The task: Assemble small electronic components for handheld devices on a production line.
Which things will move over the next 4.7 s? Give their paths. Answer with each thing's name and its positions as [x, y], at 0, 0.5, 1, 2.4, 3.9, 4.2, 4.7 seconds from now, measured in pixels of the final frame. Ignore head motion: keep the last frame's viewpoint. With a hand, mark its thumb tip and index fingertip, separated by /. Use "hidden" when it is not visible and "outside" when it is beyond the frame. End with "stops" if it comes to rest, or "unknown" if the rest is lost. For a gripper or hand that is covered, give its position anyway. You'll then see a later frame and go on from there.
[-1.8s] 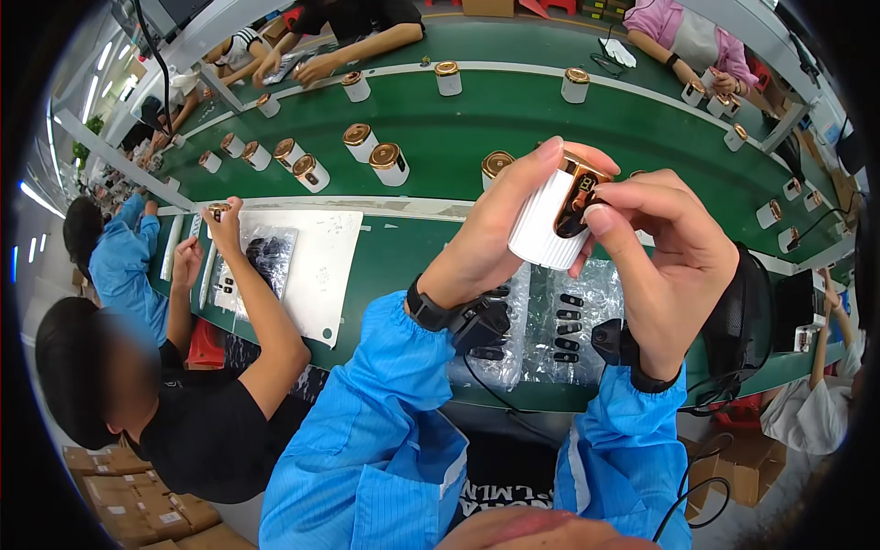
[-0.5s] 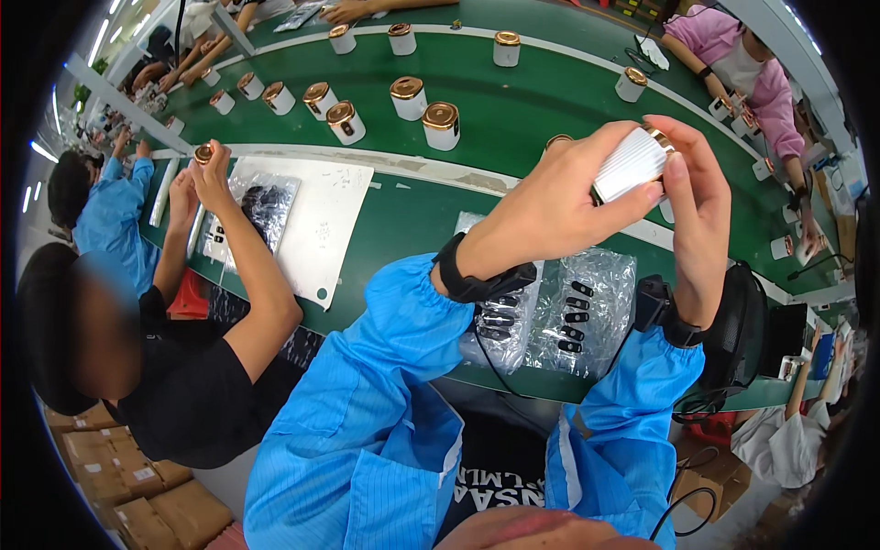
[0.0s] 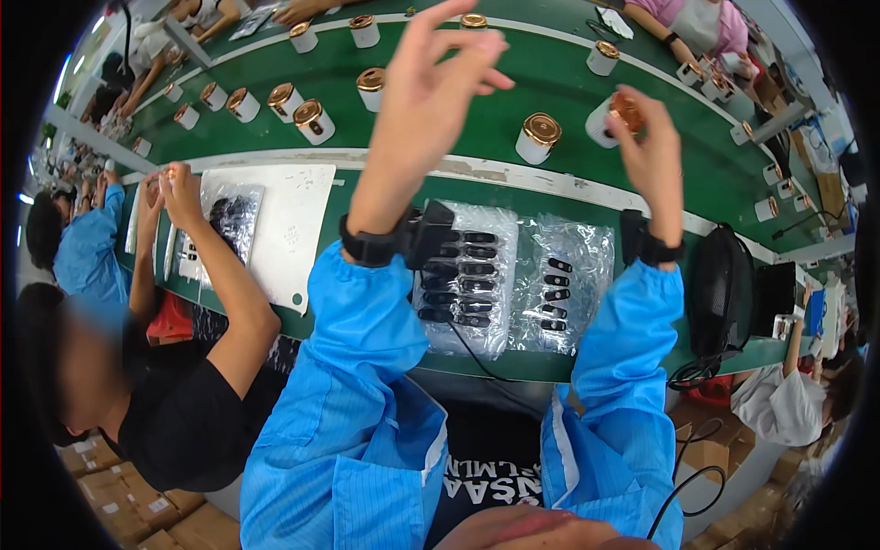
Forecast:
white device with gold top: [615, 120] [621, 145] [621, 145] hidden hidden hidden hidden
white device with gold top: hidden [656, 177] [662, 168] [419, 94] [471, 140] [581, 246] [561, 167]
left hand: [492, 30]/[476, 8] [479, 47]/[491, 30] [431, 24]/[464, 23] [295, 111]/[318, 109] [229, 416]/[271, 442] [641, 170]/[646, 174] [595, 77]/[621, 120]
right hand: [619, 116]/[623, 87] [651, 152]/[673, 126] [654, 153]/[682, 148] [476, 103]/[487, 71] [518, 174]/[509, 77] [607, 276]/[628, 177] [560, 200]/[565, 153]

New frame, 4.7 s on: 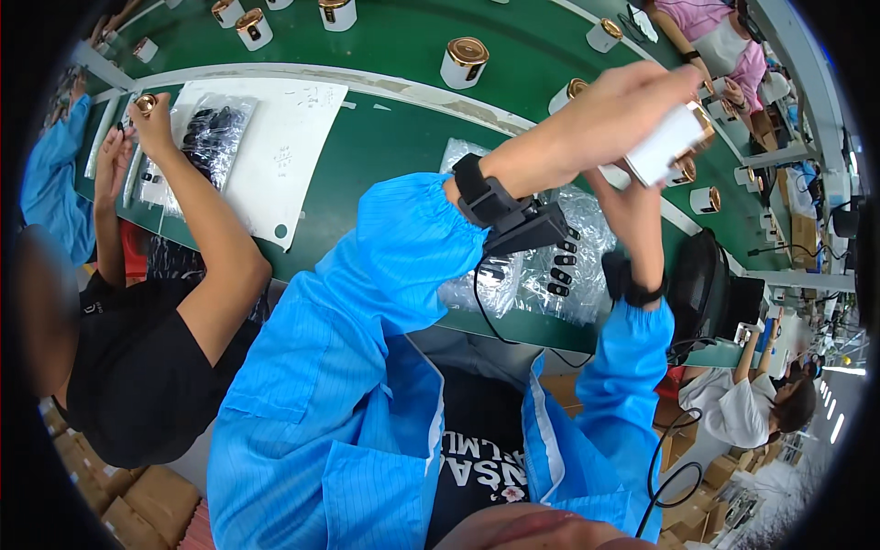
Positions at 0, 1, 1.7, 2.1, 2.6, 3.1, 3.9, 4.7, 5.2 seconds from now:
white device with gold top: [667, 143] [700, 239] [717, 280] [723, 318] [726, 316] [730, 314] [702, 244] [627, 119] [645, 112]
white device with gold top: [463, 62] [479, 61] [432, 141] [416, 164] [418, 172] [414, 167] [507, 53] hidden hidden
left hand: [696, 82]/[685, 120] [804, 234]/[755, 253] [787, 294]/[737, 296] [773, 342]/[738, 325] unknown
right hand: [585, 171]/[602, 129] [496, 86]/[483, 34] [460, 196]/[429, 111] [447, 223]/[407, 128] [448, 231]/[399, 134] [433, 200]/[402, 140] [514, 72]/[511, 21] [566, 263]/[571, 252] [552, 299]/[559, 285]

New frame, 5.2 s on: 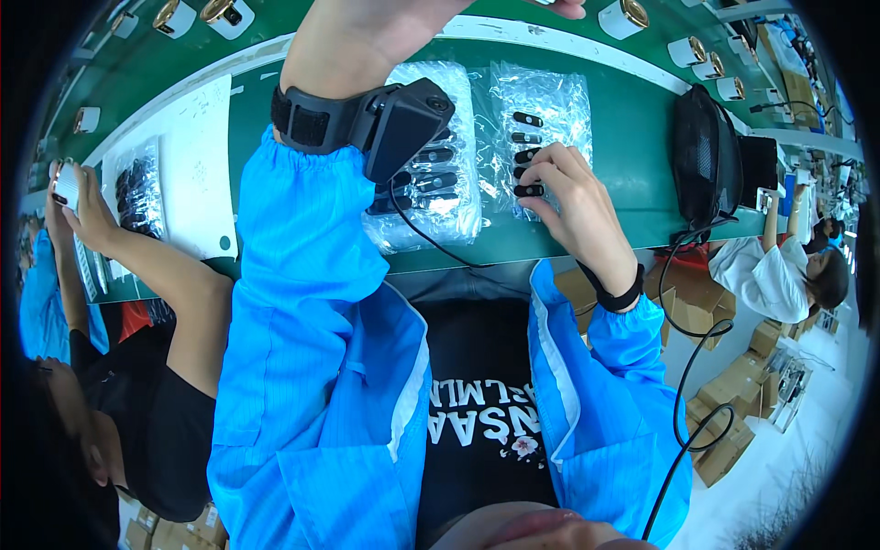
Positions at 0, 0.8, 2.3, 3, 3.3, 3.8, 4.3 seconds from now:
black oval panel: [529, 190] hidden outside outside outside outside hidden
right hand: [532, 202]/[534, 184] outside outside outside outside outside outside

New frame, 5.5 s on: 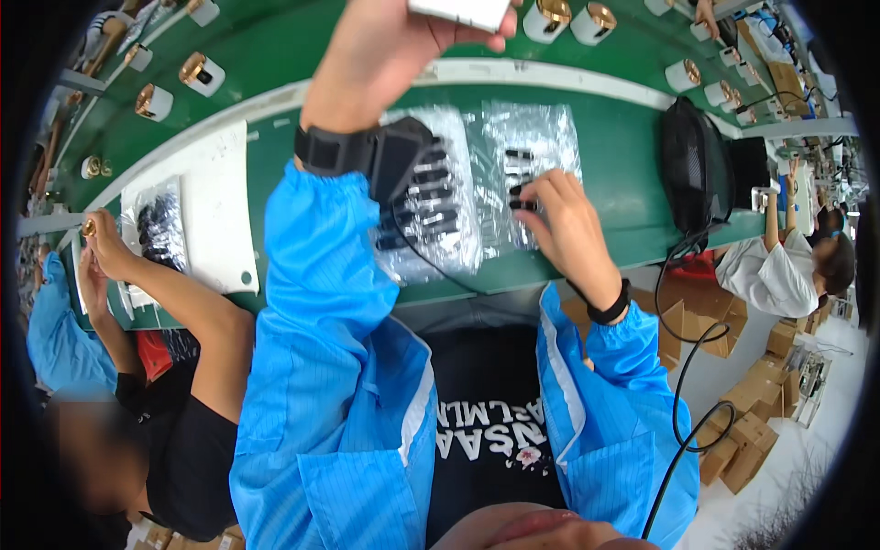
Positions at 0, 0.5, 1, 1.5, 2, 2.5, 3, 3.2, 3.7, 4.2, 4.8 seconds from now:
white device with gold top: [461, 11] outside outside outside outside outside outside outside outside outside [478, 2]
black oval panel: [523, 205] [538, 163] [563, 84] outside outside outside outside outside [529, 1] outside hidden
left hand: outside outside outside outside outside outside outside outside outside outside [494, 54]/outside
right hand: [527, 213]/[532, 199] [622, 95]/[627, 71] outside outside outside outside outside outside outside outside [485, 16]/outside

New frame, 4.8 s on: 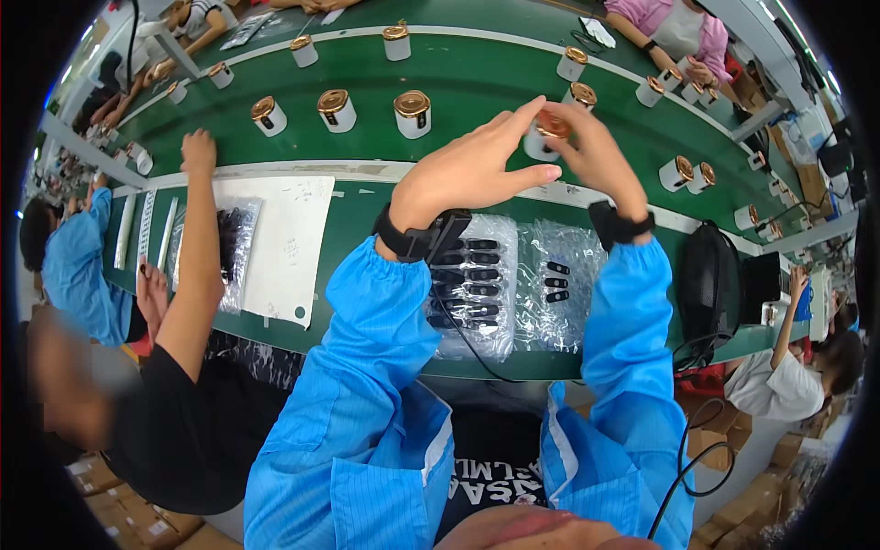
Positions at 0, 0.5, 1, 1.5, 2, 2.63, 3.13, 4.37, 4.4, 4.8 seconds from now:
white device with gold top: [547, 136] [670, 191] stops
white device with gold top: [579, 99] [583, 108] [537, 149] [559, 192] [513, 178] [556, 183] [673, 233] [631, 127] stops
black oval panel: [557, 296] [557, 296] [557, 296] [557, 296] [557, 296] [550, 298] hidden [611, 154] [611, 155] [600, 159]
left hand: [552, 180]/[537, 102] [539, 140]/[524, 88] [569, 128]/[551, 81] [558, 98]/[579, 94] [507, 35]/[571, 66] [502, 43]/[570, 75] [564, 91]/[616, 121] [517, 68]/[598, 101] [517, 68]/[598, 102] [535, 77]/[607, 110]
right hand: [548, 139]/[544, 107] [571, 94]/[582, 79] [579, 114]/[560, 92] [625, 143]/[626, 134] [577, 240]/[575, 233] [549, 305]/[554, 295] [609, 196]/[607, 176] [622, 150]/[623, 122] [620, 150]/[621, 122] [608, 157]/[610, 130]

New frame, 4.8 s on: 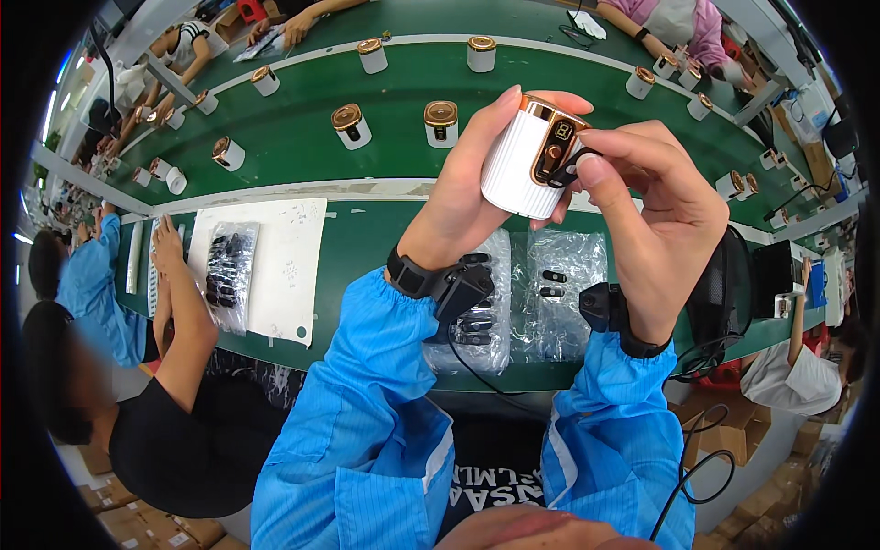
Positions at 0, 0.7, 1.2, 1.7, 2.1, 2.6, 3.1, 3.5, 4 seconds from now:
white device with gold top: [533, 158] [530, 161] [570, 139] [545, 143] [485, 97] [468, 148] [468, 148] [468, 148] hidden
white device with gold top: [440, 124] [440, 124] [440, 124] [440, 124] [440, 124] [490, 135] [522, 144] [531, 239] [498, 251]
black oval panel: [569, 169] [554, 161] [588, 141] [575, 148] hidden hidden hidden hidden hidden
left hand: [501, 82]/[588, 109] [506, 85]/[593, 111] [559, 123]/[570, 96] [565, 166]/[558, 103] [434, 61]/[436, 23] [422, 72]/[442, 52] [525, 106]/[516, 88] [572, 156]/[583, 140] [501, 69]/[559, 97]
right hand: [585, 163]/[586, 133] [577, 159]/[580, 127] [581, 134]/[571, 91] [581, 134]/[570, 93] [505, 99]/[500, 63] [474, 128]/[486, 100] [510, 119]/[522, 104] [585, 207]/[584, 192] [561, 297]/[564, 284]

